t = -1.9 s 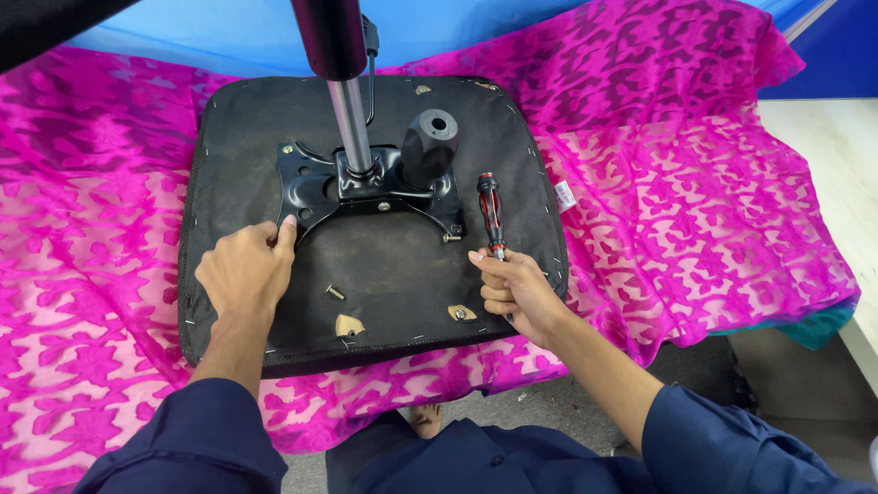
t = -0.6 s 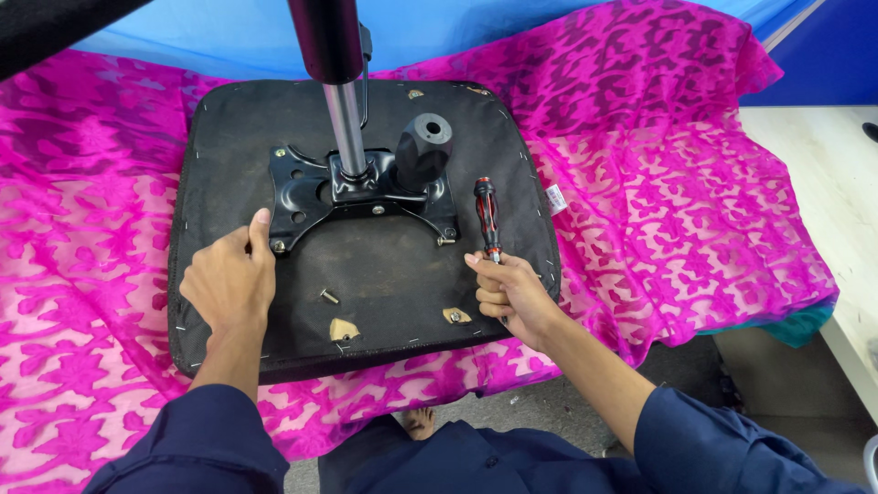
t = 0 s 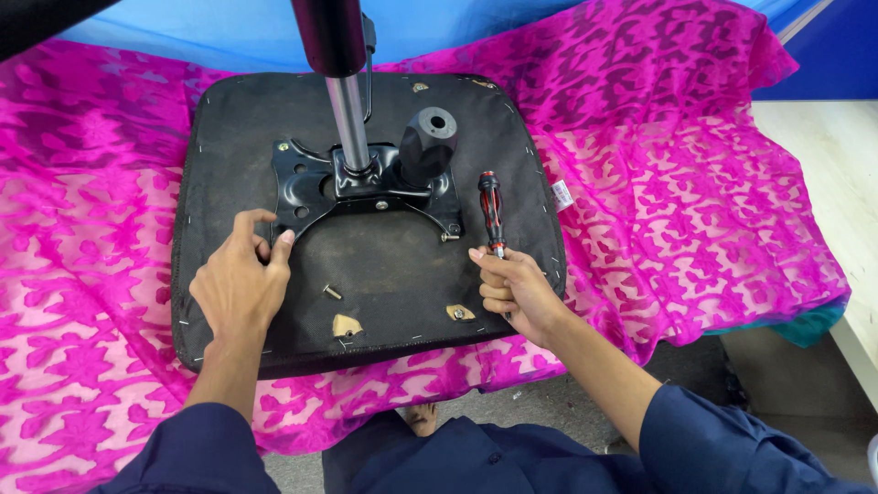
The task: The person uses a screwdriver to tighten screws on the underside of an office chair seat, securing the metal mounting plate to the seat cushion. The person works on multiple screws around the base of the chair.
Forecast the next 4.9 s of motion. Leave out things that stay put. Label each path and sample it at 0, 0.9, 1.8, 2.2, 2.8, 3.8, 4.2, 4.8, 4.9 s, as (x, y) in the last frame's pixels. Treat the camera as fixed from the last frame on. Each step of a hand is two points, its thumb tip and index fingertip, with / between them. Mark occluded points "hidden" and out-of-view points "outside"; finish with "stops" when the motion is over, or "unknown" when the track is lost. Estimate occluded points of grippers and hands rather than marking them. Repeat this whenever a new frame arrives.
red and black screwdriver: (494, 229) (494, 229) (494, 226) (378, 239) (223, 198) (205, 206) (214, 201) (206, 209) (216, 207)
silver screw: (281, 233) (278, 241) (293, 242) stops
left hand: (287, 239)/(273, 239) (286, 244)/(275, 233) (279, 197)/(280, 227) (344, 185)/(341, 165) (167, 149)/(151, 135) (165, 159)/(140, 148) (176, 154)/(151, 142) (178, 160)/(136, 160) (198, 153)/(148, 159)
right hand: (476, 251)/(488, 261) (476, 250)/(488, 260) (469, 256)/(480, 263) (385, 306)/(389, 295) (441, 296)/(439, 285) (443, 302)/(443, 300) stops

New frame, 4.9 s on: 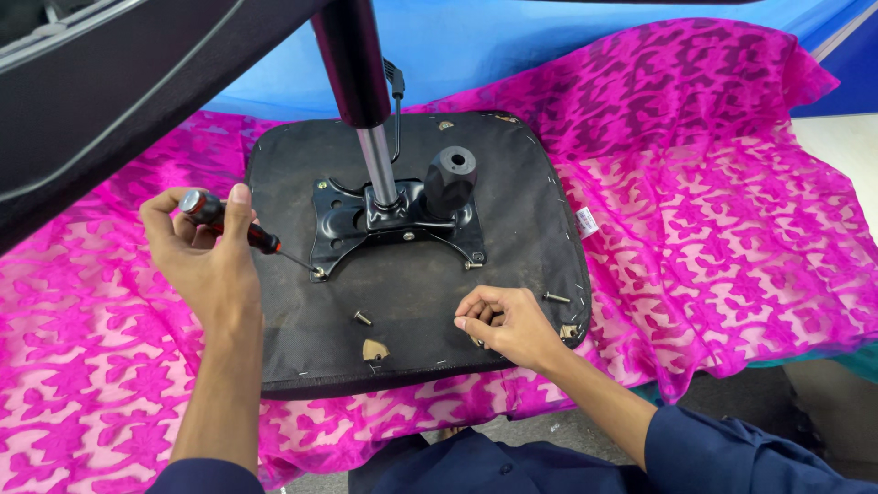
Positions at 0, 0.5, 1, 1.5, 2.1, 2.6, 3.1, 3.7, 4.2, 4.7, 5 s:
red and black screwdriver: (252, 236) (261, 236) (265, 236) (254, 240) (260, 243) (270, 223) (274, 219) (265, 225) (274, 219) (276, 229) (275, 235)
left hand: (238, 190)/(198, 197) (255, 168)/(243, 179) (234, 206)/(245, 201) (195, 222)/(234, 225) (226, 207)/(229, 221) (253, 152)/(257, 172) (216, 165)/(251, 173) (248, 160)/(233, 174) (229, 175)/(261, 176) (270, 170)/(265, 183) (251, 160)/(273, 184)

